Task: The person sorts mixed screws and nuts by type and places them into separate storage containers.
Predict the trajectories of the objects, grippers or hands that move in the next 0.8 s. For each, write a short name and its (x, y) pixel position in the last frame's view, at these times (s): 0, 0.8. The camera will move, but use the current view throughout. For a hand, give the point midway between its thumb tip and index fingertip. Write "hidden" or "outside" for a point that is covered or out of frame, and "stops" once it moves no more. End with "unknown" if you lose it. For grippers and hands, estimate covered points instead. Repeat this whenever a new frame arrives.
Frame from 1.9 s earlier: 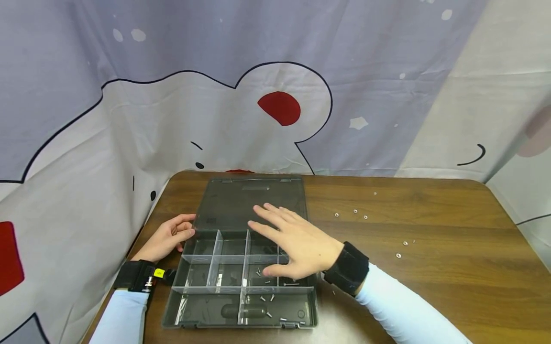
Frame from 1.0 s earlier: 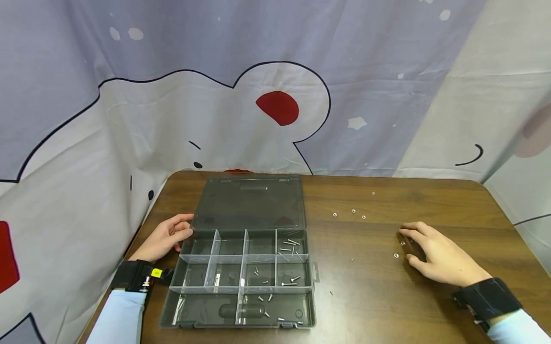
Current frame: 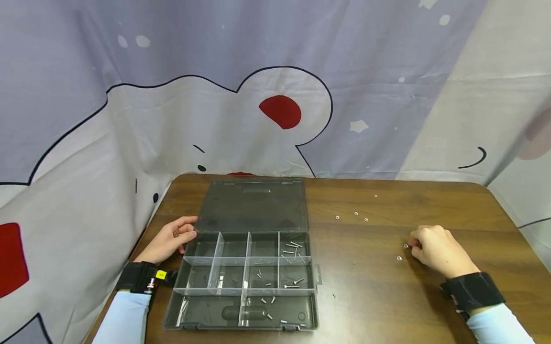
tiny metal nut: (411, 247) (367, 230)
right hand: (409, 246) (369, 230)

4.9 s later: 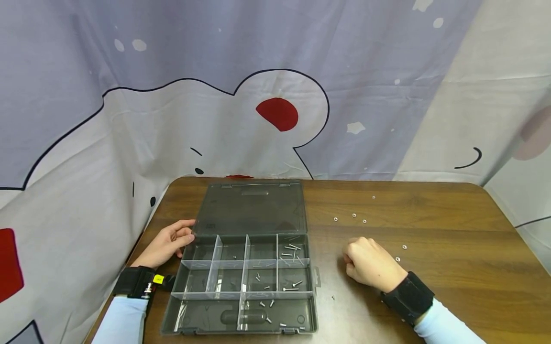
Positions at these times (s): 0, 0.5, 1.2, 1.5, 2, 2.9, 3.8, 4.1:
gray plastic compartment box with lid: (247, 255) (247, 255) (247, 255) (247, 255) (247, 255) (247, 255) (267, 252) (279, 251)
tiny metal nut: (346, 261) (341, 255) (249, 238) (231, 240) hidden hidden hidden hidden
tiny dark metal fastener: (333, 297) (333, 297) (333, 297) hidden hidden hidden (353, 286) (349, 265)
left hand: (195, 227) (195, 227) (195, 227) (195, 227) (195, 227) (195, 227) (213, 225) (224, 222)
right hand: (350, 261) (346, 256) (262, 238) (236, 242) (254, 253) (325, 286) (359, 284) (355, 268)

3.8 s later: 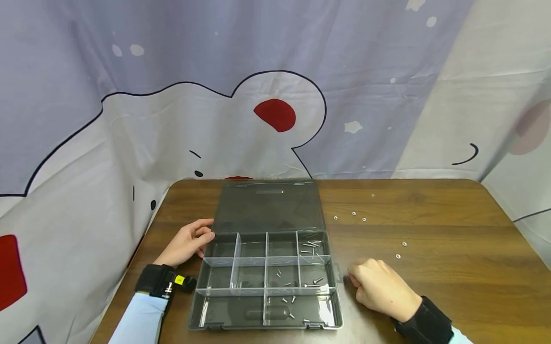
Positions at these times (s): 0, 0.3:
gray plastic compartment box with lid: (268, 252) (280, 251)
tiny dark metal fastener: (353, 284) (349, 263)
left hand: (214, 226) (225, 223)
right hand: (359, 282) (355, 266)

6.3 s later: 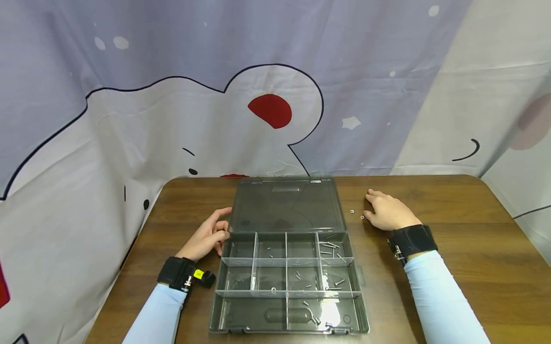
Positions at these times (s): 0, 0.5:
right hand: (361, 202) (371, 208)

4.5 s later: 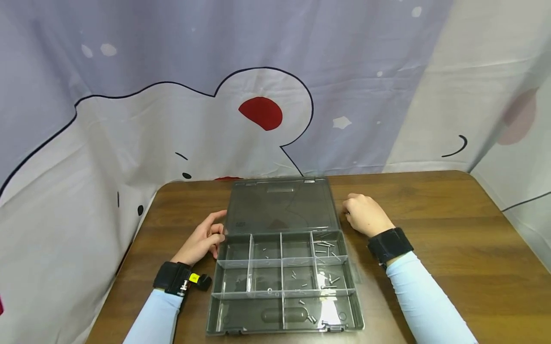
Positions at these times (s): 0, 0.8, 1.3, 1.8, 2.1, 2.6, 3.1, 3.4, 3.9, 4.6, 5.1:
silver hex nut: (346, 211) (308, 236) (278, 270) (272, 271) (272, 271) (261, 291) stops
silver hex nut: hidden (358, 217) (358, 217) (358, 217) (358, 217) (358, 217) (358, 217) (358, 217) (356, 219) (286, 251) (269, 260)
right hand: (342, 213) (305, 236) (280, 269) (274, 271) (273, 269) (262, 268) (332, 206) (345, 217) (357, 221) (293, 250) (276, 261)

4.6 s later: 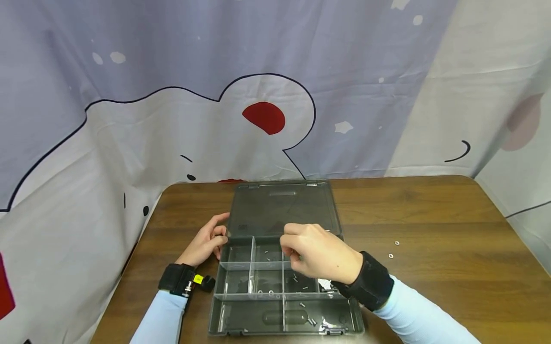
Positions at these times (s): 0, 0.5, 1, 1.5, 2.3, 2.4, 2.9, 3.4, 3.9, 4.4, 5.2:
silver hex nut: (285, 253) (268, 262) (263, 266) hidden hidden hidden hidden hidden hidden hidden hidden
silver hex nut: (397, 243) (397, 243) (397, 243) (397, 243) (397, 244) (397, 244) (398, 245) (399, 247) (363, 241) (293, 255) (271, 282)
right hand: (293, 252) (276, 263) (271, 265) (254, 282) (345, 235) (365, 234) (394, 249) (400, 251) (360, 242) (298, 253) (266, 273)

